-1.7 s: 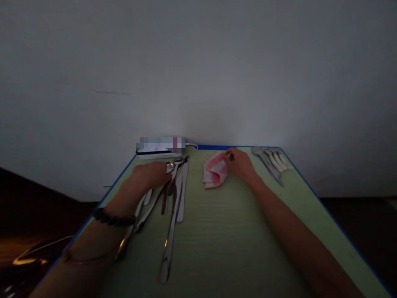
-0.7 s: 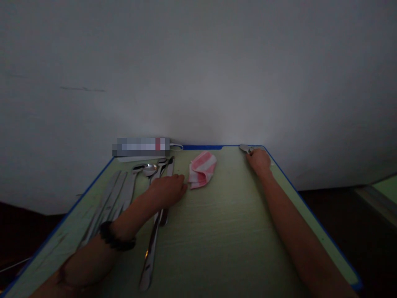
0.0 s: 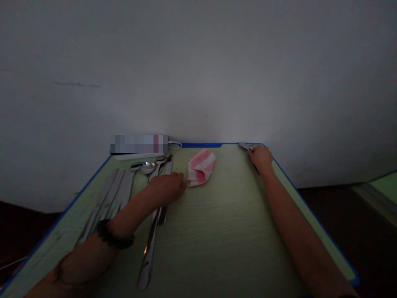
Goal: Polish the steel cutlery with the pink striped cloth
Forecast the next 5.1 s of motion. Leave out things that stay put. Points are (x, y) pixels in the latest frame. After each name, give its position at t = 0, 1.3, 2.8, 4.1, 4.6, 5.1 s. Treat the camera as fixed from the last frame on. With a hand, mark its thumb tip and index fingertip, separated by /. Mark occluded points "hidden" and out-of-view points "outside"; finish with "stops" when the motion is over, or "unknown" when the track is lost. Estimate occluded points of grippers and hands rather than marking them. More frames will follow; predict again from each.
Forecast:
round steel soup spoon: (250, 153) (249, 153) (249, 150) (240, 162) stops
right hand: (250, 152)/(253, 152) (249, 151)/(251, 152) (247, 144)/(251, 146) (247, 153)/(250, 152) unknown

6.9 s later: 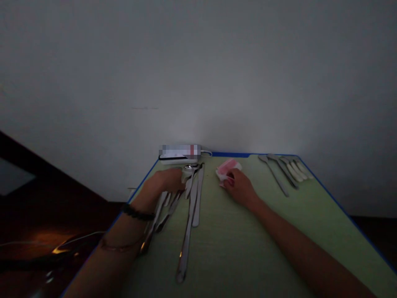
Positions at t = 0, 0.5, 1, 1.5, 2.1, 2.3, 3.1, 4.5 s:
pink striped cloth: (228, 171) (246, 164) (237, 165) (236, 166) (235, 168) (241, 162) hidden (237, 170)
round steel soup spoon: (185, 184) (221, 178) (218, 165) (219, 164) (223, 162) (224, 167) (232, 171) (235, 178)
left hand: (182, 187)/(179, 187) (222, 180)/(224, 184) (220, 176)/(221, 179) (218, 175)/(220, 176) (220, 175)/(223, 174) (221, 179)/(224, 177) (227, 183)/(230, 185) (231, 191)/(229, 202)
right hand: (226, 180)/(228, 178) (254, 162)/(249, 161) (246, 165)/(241, 161) unknown

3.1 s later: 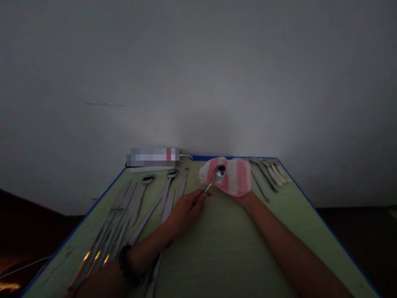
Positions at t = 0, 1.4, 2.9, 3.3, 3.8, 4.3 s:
pink striped cloth: hidden (218, 177) (207, 183) (220, 171) (226, 173) (210, 183)
round steel soup spoon: (209, 187) (211, 197) (209, 189) (210, 191) (213, 191) (210, 187)
left hand: (206, 195)/(210, 196) (211, 204)/(209, 217) (208, 197)/(203, 215) (207, 199)/(197, 220) stops

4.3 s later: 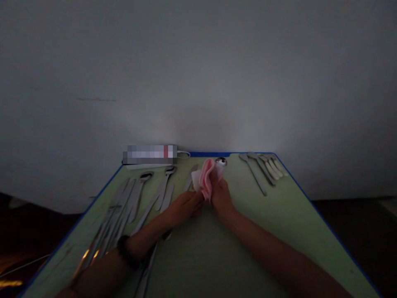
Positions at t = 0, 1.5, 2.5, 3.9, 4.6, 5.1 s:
pink striped cloth: (208, 178) (226, 160) (206, 177) (231, 165) (212, 173) (225, 171)
left hand: (204, 192)/(196, 212) (206, 197)/(203, 213) (212, 201)/(208, 210) (206, 191)/(202, 209) (207, 192)/(203, 208) (204, 188)/(208, 198)
right hand: (215, 170)/(206, 182) (231, 152)/(225, 156) (214, 172)/(207, 181) (234, 159)/(227, 165) (218, 168)/(211, 175) (228, 169)/(228, 164)

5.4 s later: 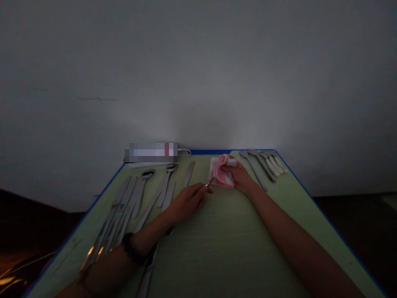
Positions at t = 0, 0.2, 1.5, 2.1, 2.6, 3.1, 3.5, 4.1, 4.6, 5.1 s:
pink striped cloth: (222, 171) (223, 171) (221, 171) (217, 169) (217, 170) (211, 172) (219, 168) (215, 171) (220, 165) (203, 177)
round steel soup spoon: (210, 182) (211, 183) (209, 182) (206, 181) (208, 184) (209, 179) (209, 183) (207, 183) (216, 188) (209, 168)
left hand: (208, 188)/(211, 196) (208, 189)/(212, 196) (206, 188)/(211, 195) (205, 187)/(210, 193) (208, 189)/(210, 197) (207, 188)/(210, 194) (207, 188)/(208, 199) (206, 187)/(208, 196) (212, 201)/(212, 214) (209, 190)/(203, 211)
right hand: (223, 170)/(224, 160) (223, 167)/(223, 162) (226, 166)/(222, 162) (220, 172)/(219, 160) (222, 162)/(218, 166) (218, 164)/(214, 168) (227, 161)/(222, 170) (221, 162)/(217, 165) (227, 157)/(220, 164) (209, 171)/(206, 178)

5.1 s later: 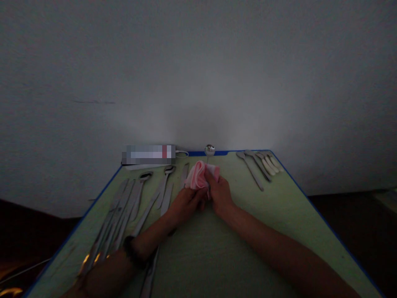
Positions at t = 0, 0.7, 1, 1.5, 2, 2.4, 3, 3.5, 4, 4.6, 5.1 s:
pink striped cloth: (201, 176) (222, 160) (209, 168) (216, 189) (213, 196) stops
round steel soup spoon: (207, 168) (215, 182) (210, 174) (212, 165) (246, 152) (255, 151) (250, 167) stops
left hand: (207, 189)/(202, 209) (212, 196)/(210, 210) (206, 187)/(205, 199) (204, 185)/(202, 196) (210, 193)/(207, 205) stops
right hand: (207, 171)/(204, 178) (228, 150)/(224, 152) (218, 159)/(212, 165) (213, 170)/(206, 167) (242, 152)/(241, 160) (254, 149)/(252, 152) (251, 163)/(251, 162) (250, 166)/(251, 163) (251, 168)/(252, 166) stops

